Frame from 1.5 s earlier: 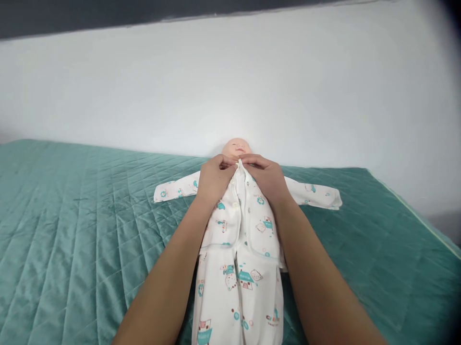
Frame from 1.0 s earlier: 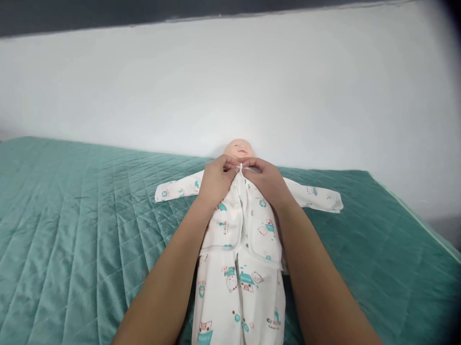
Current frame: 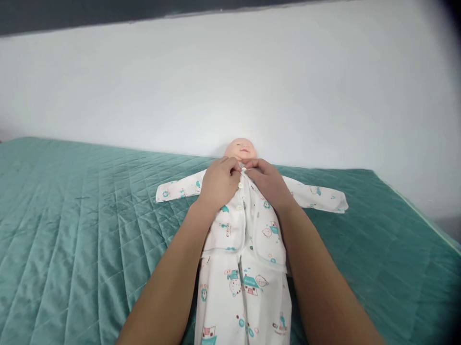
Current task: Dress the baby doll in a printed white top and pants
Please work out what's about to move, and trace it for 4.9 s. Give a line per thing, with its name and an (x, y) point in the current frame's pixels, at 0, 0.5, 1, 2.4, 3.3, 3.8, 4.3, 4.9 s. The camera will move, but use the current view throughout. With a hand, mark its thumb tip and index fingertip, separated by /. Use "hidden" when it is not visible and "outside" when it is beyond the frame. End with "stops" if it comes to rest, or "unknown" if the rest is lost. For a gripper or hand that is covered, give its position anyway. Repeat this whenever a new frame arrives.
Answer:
left hand: (234, 171)/(242, 173) (234, 170)/(248, 165) (234, 169)/(248, 165) (239, 186)/(240, 185) (240, 185)/(244, 186) (238, 185)/(239, 187) (242, 186)/(245, 190) (247, 187)/(245, 191)
right hand: (248, 171)/(246, 170) (256, 169)/(250, 170) (256, 172)/(244, 169) (247, 206)/(246, 191) (252, 201)/(248, 189) (257, 200)/(251, 188) stops

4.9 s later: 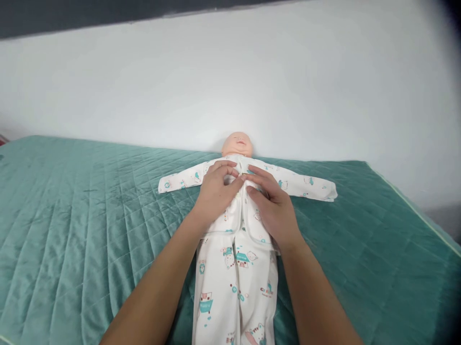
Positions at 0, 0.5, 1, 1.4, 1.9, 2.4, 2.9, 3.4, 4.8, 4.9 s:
left hand: (242, 176)/(240, 179) (238, 181)/(241, 180) (237, 180)/(241, 176) (237, 179)/(247, 174) (234, 177)/(244, 174) (236, 177)/(239, 176) (233, 181)/(237, 183) (227, 178)/(244, 177) (231, 178)/(242, 152) (231, 177)/(242, 152)
right hand: (249, 187)/(243, 177) (249, 187)/(243, 178) (248, 186)/(245, 177) (249, 186)/(244, 178) (251, 184)/(243, 179) (251, 184)/(243, 182) (245, 187)/(237, 184) (246, 186)/(239, 183) (244, 187)/(245, 172) (244, 187)/(245, 170)

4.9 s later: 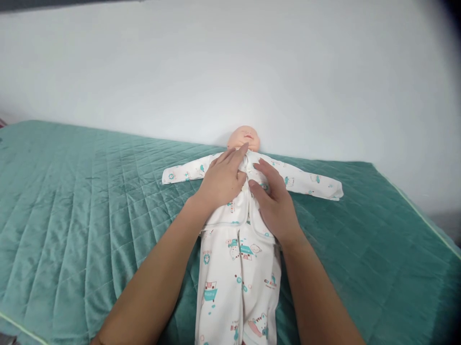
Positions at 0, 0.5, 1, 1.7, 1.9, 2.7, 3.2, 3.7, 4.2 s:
left hand: (238, 171)/(250, 146) (237, 169)/(248, 147) (237, 169)/(247, 150) (235, 170)/(249, 157) (234, 180)/(244, 176) (244, 192)/(243, 193) (245, 191)/(247, 190) (246, 192)/(248, 195) (248, 196)/(248, 201)
right hand: (252, 182)/(253, 164) (245, 171)/(250, 153) (246, 164)/(251, 146) (260, 171)/(258, 162) (256, 192)/(258, 178) (250, 201)/(252, 203) (251, 199)/(253, 202) (254, 200)/(252, 200) (256, 198)/(254, 196)

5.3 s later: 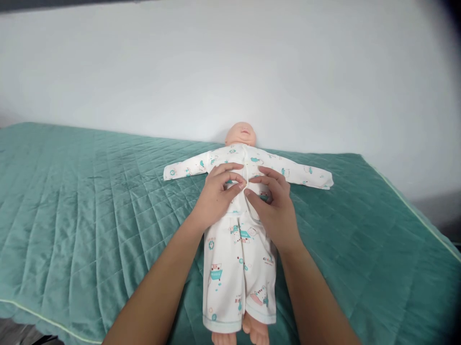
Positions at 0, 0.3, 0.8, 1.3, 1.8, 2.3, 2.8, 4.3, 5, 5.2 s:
white printed baby top: (243, 177) (244, 177) (244, 178) (244, 177) (244, 178) (243, 178) (242, 177) (241, 191) (240, 186) (243, 185)
left hand: (243, 182)/(247, 186) (243, 182)/(247, 183) (241, 183)/(246, 183) (241, 184)/(244, 183) (237, 186)/(240, 186) (236, 185)/(241, 189) (239, 185)/(242, 183) (195, 237)/(201, 230) (196, 217)/(198, 223) (197, 218)/(196, 224)
right hand: (249, 191)/(251, 183) (249, 190)/(251, 183) (252, 190)/(250, 186) (249, 191)/(247, 184) (249, 192)/(246, 185) (246, 194)/(248, 187) (246, 194)/(248, 194) (281, 254)/(284, 231) (245, 218)/(239, 217) (246, 220)/(239, 222)

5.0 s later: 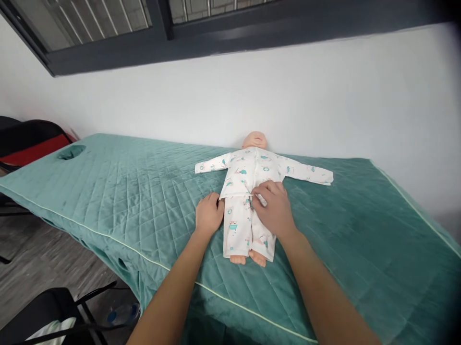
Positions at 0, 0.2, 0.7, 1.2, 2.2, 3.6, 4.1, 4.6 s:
right hand: (256, 195)/(252, 195) (256, 197)/(252, 197) (264, 193)/(258, 193) (265, 196)/(260, 197) (267, 262)/(266, 270) (254, 257)/(248, 249) (270, 262)/(262, 258) (250, 254)/(244, 248)

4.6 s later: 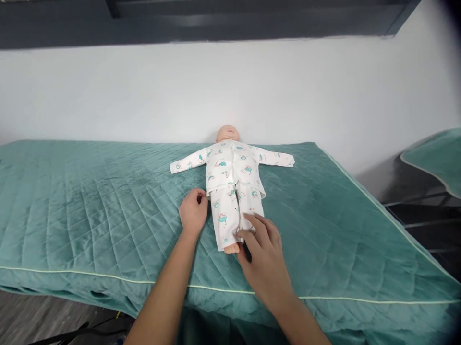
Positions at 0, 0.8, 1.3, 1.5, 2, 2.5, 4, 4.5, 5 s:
left hand: (202, 196)/(206, 195) (202, 196)/(206, 195) (202, 196)/(206, 195) (202, 196)/(206, 195) (202, 196)/(205, 195) (202, 196)/(206, 195) (182, 177)/(174, 167) (176, 173)/(173, 160) (170, 173)/(166, 163)
right hand: (243, 241)/(237, 237) (246, 251)/(240, 246) (238, 249)/(231, 247) (237, 247)/(228, 249) (232, 250)/(224, 252) (233, 249)/(229, 248) (279, 176)/(289, 166) (286, 167)/(286, 158) (287, 167)/(287, 161)

